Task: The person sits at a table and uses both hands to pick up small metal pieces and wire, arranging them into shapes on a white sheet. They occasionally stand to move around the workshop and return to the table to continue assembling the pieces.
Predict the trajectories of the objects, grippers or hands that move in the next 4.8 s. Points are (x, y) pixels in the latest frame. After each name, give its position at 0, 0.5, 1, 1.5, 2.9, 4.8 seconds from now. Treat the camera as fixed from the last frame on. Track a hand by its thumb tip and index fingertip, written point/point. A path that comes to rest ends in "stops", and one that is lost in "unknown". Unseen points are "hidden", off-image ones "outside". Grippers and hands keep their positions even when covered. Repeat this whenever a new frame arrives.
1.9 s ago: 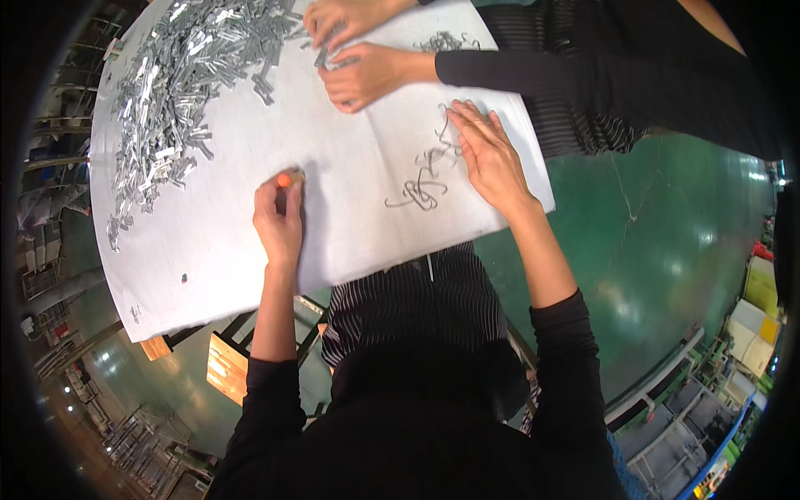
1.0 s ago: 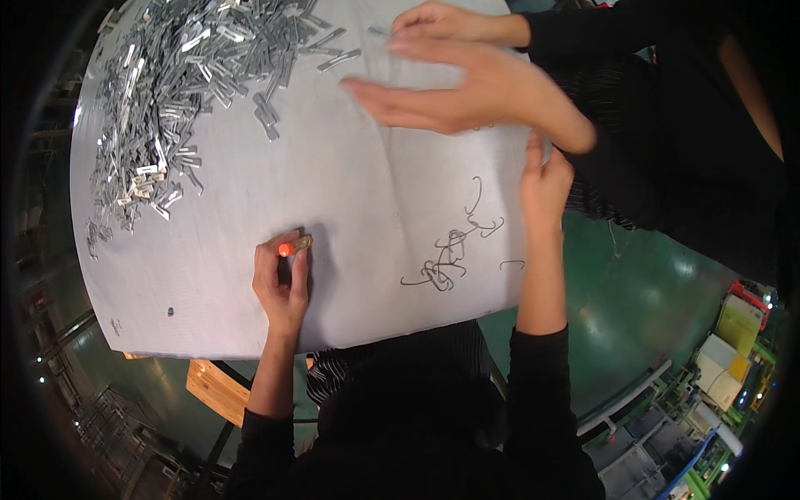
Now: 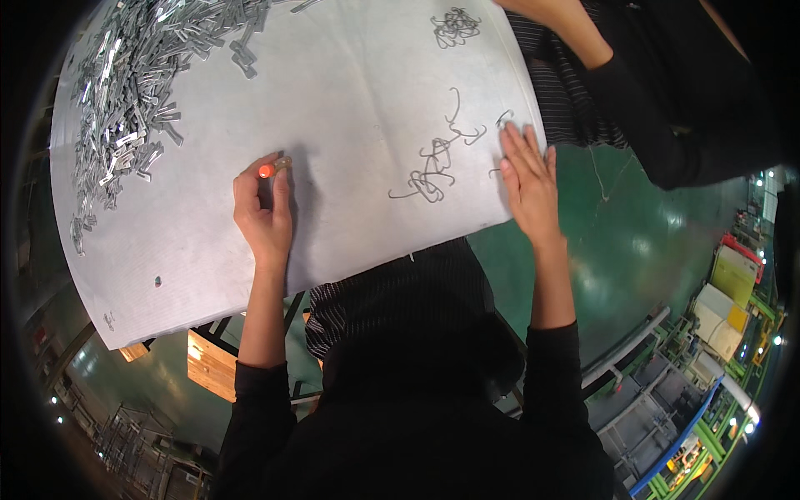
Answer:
single wire hook: (495, 171) (499, 170) (502, 176) (461, 90) hidden hidden
left hand: (281, 171)/(276, 159) (284, 169)/(277, 154) (283, 170)/(279, 155) (278, 168)/(270, 154) (340, 191)/(370, 188) (347, 192)/(382, 196)
right hand: (505, 156)/(508, 130) (512, 177)/(518, 174) (512, 179)/(522, 177) (466, 87)/(476, 90) (491, 108)/(497, 106) (491, 112)/(488, 106)

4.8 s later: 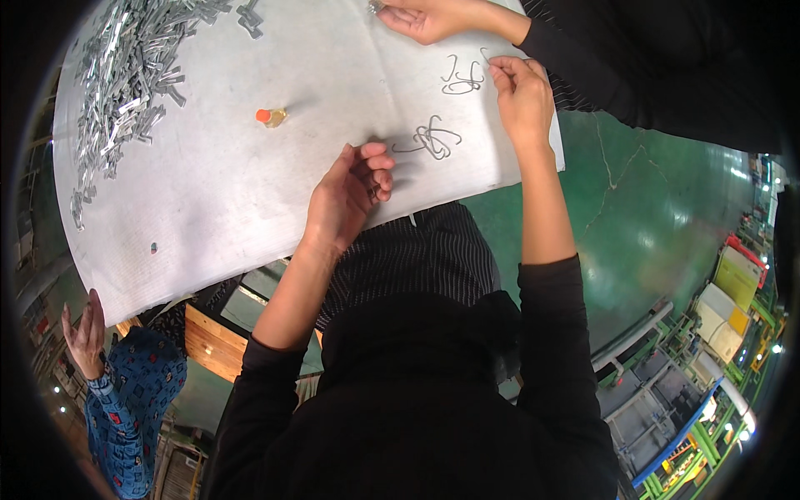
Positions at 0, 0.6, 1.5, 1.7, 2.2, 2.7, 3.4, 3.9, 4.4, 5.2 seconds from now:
bunch of large wire hooks: (434, 139) (434, 139) (434, 139) (434, 139) (438, 135) (430, 130) (345, 164) (327, 185) stops
bunch of small wire hooks: (462, 80) (456, 71) (483, 79) (483, 79) (483, 79) (483, 79) (483, 79) (469, 73) (435, 117) (429, 123)
left hand: (348, 147)/(383, 150) (348, 147)/(381, 150) (350, 143)/(388, 149) (341, 149)/(380, 153) (318, 159)/(356, 159) (321, 158)/(359, 157) (320, 147)/(350, 134) (308, 164)/(327, 156) (305, 159)/(333, 157) (300, 159)/(333, 155)
right hand: (495, 73)/(493, 68) (457, 86)/(456, 64) outside (475, 9)/(483, 3) (441, 150)/(456, 129) (447, 136)/(451, 130) (413, 154)/(422, 147) (463, 82)/(486, 56) (438, 150)/(456, 100) (445, 126)/(451, 118)

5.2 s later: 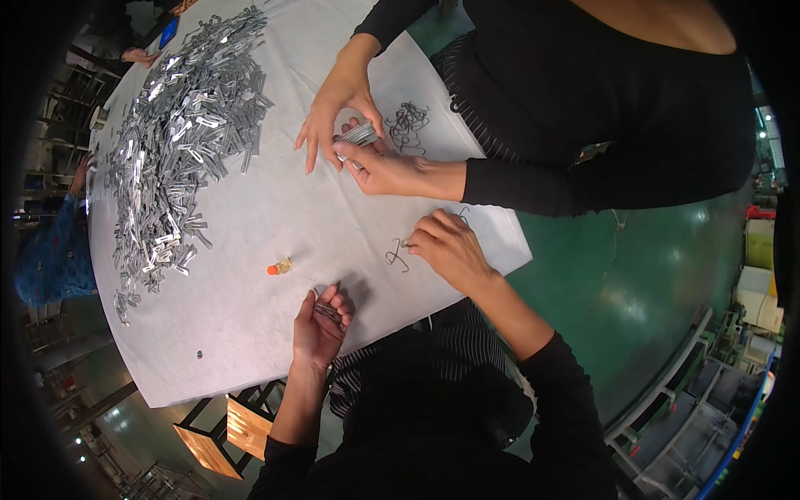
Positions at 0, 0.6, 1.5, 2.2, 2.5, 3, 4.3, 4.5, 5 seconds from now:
bunch of small wire hooks: (402, 251) (421, 249) (427, 244) (419, 260) hidden hidden hidden hidden hidden
right hand: (415, 252)/(418, 244) (430, 232)/(425, 236) (417, 234)/(415, 237) (412, 250)/(412, 256) (427, 192)/(419, 210) (465, 195)/(471, 197) (407, 145)/(406, 132) (410, 148)/(409, 133) (391, 162)/(393, 149)

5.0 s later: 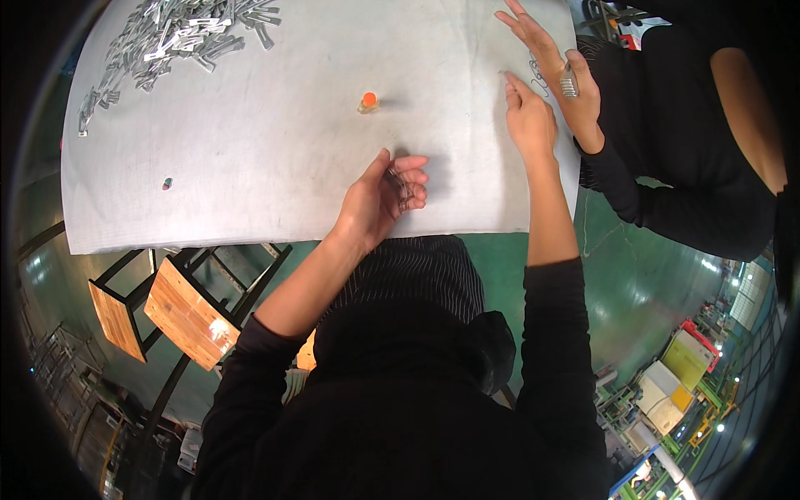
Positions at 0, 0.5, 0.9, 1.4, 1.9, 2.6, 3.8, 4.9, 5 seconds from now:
bunch of large wire hooks: (399, 186) (401, 187) (404, 186) (401, 182) (422, 187) (407, 188) (350, 114) (646, 305) (650, 302)
bunch of small wire hooks: hidden hidden (510, 123) (485, 107) hidden hidden (448, 174) (634, 342) (638, 347)
left hand: (384, 151)/(427, 164) (386, 151)/(428, 163) (389, 151)/(429, 162) (389, 149)/(428, 158) (401, 153)/(441, 166) (397, 155)/(429, 171) (320, 68)/(357, 72) (655, 280)/(658, 297) (660, 282)/(661, 298)
right hand: (515, 84)/(515, 75) (476, 108)/(480, 113) (527, 110)/(513, 115) (462, 99)/(472, 100) (484, 103)/(475, 99) (516, 158)/(510, 191) (437, 132)/(428, 163) (651, 323)/(644, 337) (646, 334)/(641, 344)

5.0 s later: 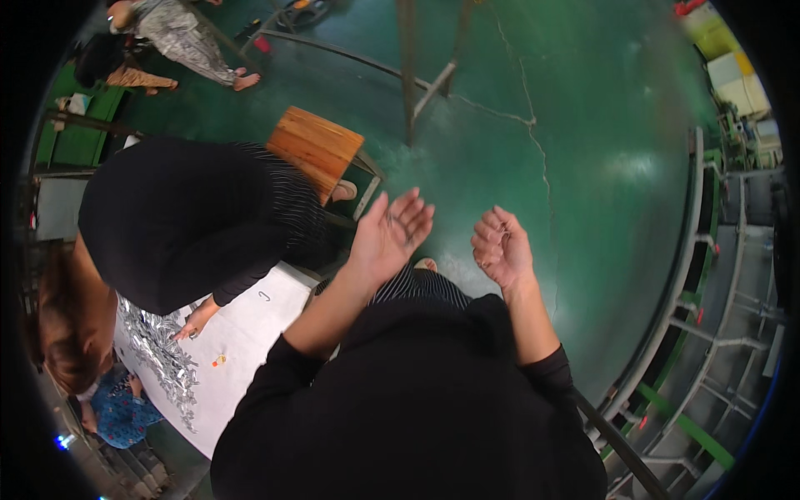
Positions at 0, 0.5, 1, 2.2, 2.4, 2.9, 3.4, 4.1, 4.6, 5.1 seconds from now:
bunch of large wire hooks: (401, 226) (500, 107) hidden hidden hidden outside outside hidden hidden hidden
bunch of small wire hooks: (502, 237) (580, 138) (638, 73) outside outside outside outside hidden hidden hidden
left hand: (385, 196)/(412, 194) (490, 86)/(512, 90) (555, 30)/(558, 39) outside outside outside outside outside outside outside
right hand: (498, 208)/(501, 230) (587, 122)/(582, 120) (640, 68)/(639, 65) outside outside outside outside outside outside outside

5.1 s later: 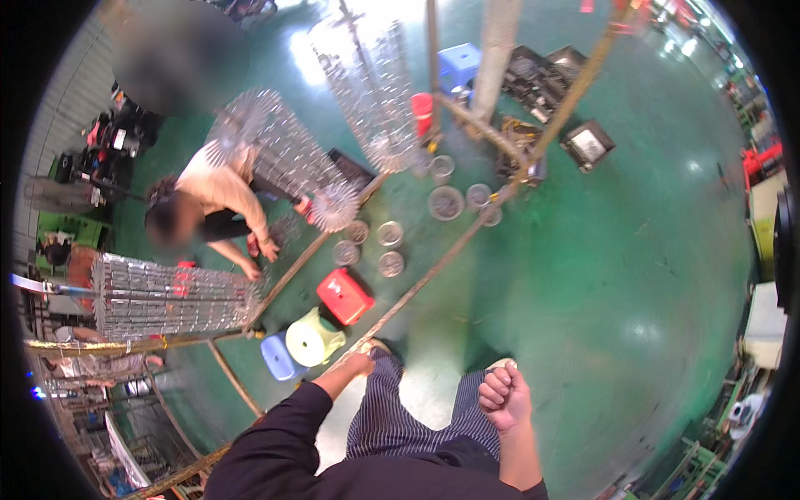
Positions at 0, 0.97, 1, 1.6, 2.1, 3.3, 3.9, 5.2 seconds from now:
bunch of small wire hooks: hidden hidden hidden (677, 138) (648, 97) hidden hidden (627, 76)
left hand: (376, 361)/(372, 364) (530, 234)/(521, 237) (550, 215)/(541, 219) (615, 203)/(614, 208) (612, 125)/(611, 129) (590, 118)/(591, 122) (591, 120)/(592, 124) (586, 111)/(587, 115)
right hand: (513, 362)/(512, 382) (730, 211)/(732, 225) (730, 206)/(732, 217) (675, 130)/(671, 130) (645, 90)/(640, 87) (581, 28)/(584, 29) (578, 38)/(586, 41) (626, 72)/(618, 67)

